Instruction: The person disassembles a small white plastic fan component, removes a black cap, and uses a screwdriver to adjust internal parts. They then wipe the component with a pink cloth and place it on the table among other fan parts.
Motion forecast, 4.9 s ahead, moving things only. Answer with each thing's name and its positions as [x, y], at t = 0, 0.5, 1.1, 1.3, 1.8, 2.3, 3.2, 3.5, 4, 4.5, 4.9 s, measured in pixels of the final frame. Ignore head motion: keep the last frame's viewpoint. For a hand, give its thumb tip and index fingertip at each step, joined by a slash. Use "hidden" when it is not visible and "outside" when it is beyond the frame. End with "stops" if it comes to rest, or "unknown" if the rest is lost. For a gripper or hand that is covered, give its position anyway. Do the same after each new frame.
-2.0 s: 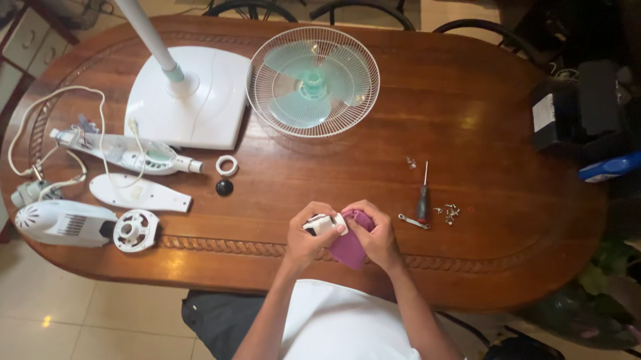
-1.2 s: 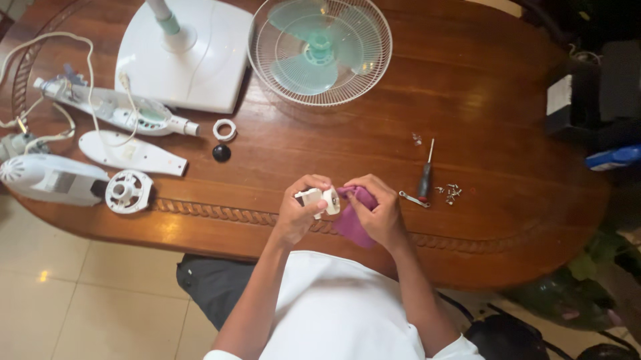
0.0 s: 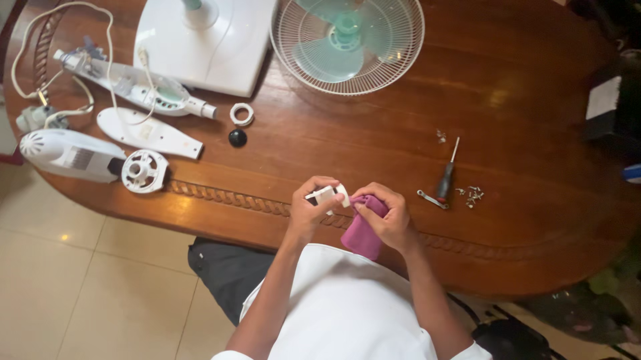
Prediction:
small white plastic fan gearbox with black cap: [327, 196] [320, 195] [306, 205] [302, 205] [302, 207] [315, 212] [360, 188] [363, 186] [399, 170] [441, 118] [438, 118]
pink cloth: [365, 230] [367, 216] [381, 168] [369, 168] [359, 178] [344, 175] stops
left hand: [340, 197]/[336, 187] [329, 194]/[326, 185] [313, 201]/[311, 193] [309, 201]/[307, 194] [309, 203]/[306, 195] [321, 204]/[321, 197] [355, 192]/[357, 180] [359, 187]/[358, 180] [390, 173]/[385, 160] [387, 175]/[387, 162] [387, 167]/[386, 159]
right hand: [358, 205]/[355, 201] [365, 188]/[364, 183] [337, 154]/[337, 148] [322, 172]/[320, 165] [312, 211]/[306, 183] [343, 200]/[340, 188] [355, 209]/[366, 187] [360, 202]/[384, 168] [393, 178]/[406, 161] [431, 122]/[450, 104] [432, 126]/[450, 104]

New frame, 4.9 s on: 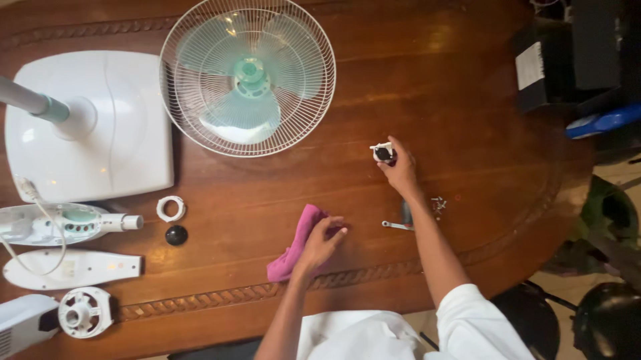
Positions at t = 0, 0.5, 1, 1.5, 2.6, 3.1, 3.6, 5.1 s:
left hand: [346, 230]/[342, 217] [340, 221]/[342, 217] [329, 222]/[331, 216] [327, 220]/[329, 213] [221, 306]/[224, 298] [185, 341]/[188, 331] outside outside
right hand: [379, 163]/[390, 136] [378, 156]/[392, 129] [380, 154]/[377, 143] [382, 146]/[375, 136] [274, 287]/[270, 284] [262, 294]/[259, 294] outside outside

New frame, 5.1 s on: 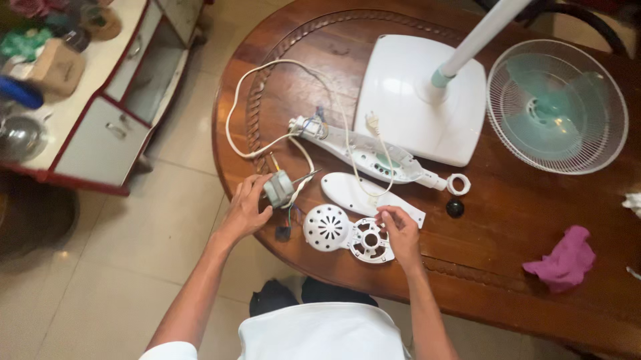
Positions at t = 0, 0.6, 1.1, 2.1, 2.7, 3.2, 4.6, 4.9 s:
grey metal fan motor: [278, 189] [278, 204] [286, 197] [280, 185] stops
white power cord with plug: [285, 63] [285, 63] [285, 63] [285, 63] [292, 67] [280, 85] [304, 116] [306, 119]
left hand: [268, 209]/[269, 177] [266, 215]/[296, 181] [269, 209]/[298, 180] [348, 172]/[359, 173] [390, 88]/[386, 79] [313, 33]/[315, 40] [299, 189]/[302, 187] [297, 141]/[298, 151]
right hand: [384, 215]/[379, 212] [364, 245]/[363, 240] [364, 274]/[367, 266] [393, 260]/[392, 254] [420, 261]/[418, 254] [423, 225]/[418, 221] [360, 163]/[360, 155] [363, 160]/[364, 147]

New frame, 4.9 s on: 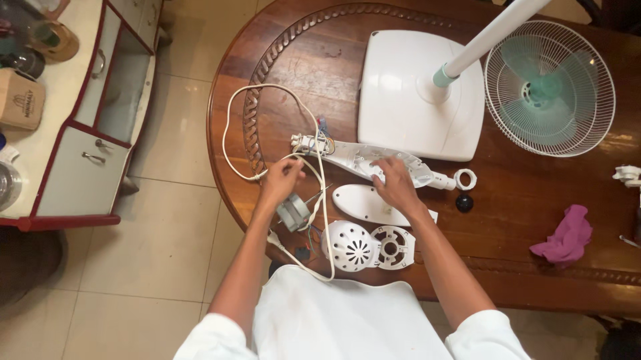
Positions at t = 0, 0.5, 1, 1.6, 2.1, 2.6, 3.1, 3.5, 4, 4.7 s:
grey metal fan motor: [292, 212] [292, 212] [292, 212] [292, 212] [284, 218] [286, 219] [286, 217] [274, 241] [329, 321] outside
long white fan switch housing with wires: [371, 162] [376, 166] [389, 170] [436, 216] [447, 229] [448, 244] [449, 254] [461, 268] [551, 321] outside
white power cord with plug: [301, 130] [306, 148] [255, 173] [240, 176] [295, 183] [297, 184] [292, 182] [252, 190] [247, 192] [468, 239]
left hand: [303, 162]/[302, 171] [317, 141]/[320, 147] [256, 178]/[265, 174] [257, 186]/[247, 164] [296, 240]/[285, 196] [291, 241]/[278, 193] [288, 238]/[286, 197] [274, 261]/[265, 218] [319, 335]/[305, 289] outside/[513, 319]
right hand: [373, 177]/[373, 164] [351, 180]/[362, 142] [371, 182]/[383, 148] [416, 223]/[450, 206] [426, 247]/[460, 227] [432, 260]/[464, 242] [432, 266]/[465, 249] [449, 281]/[485, 262] [544, 348]/[593, 330] outside

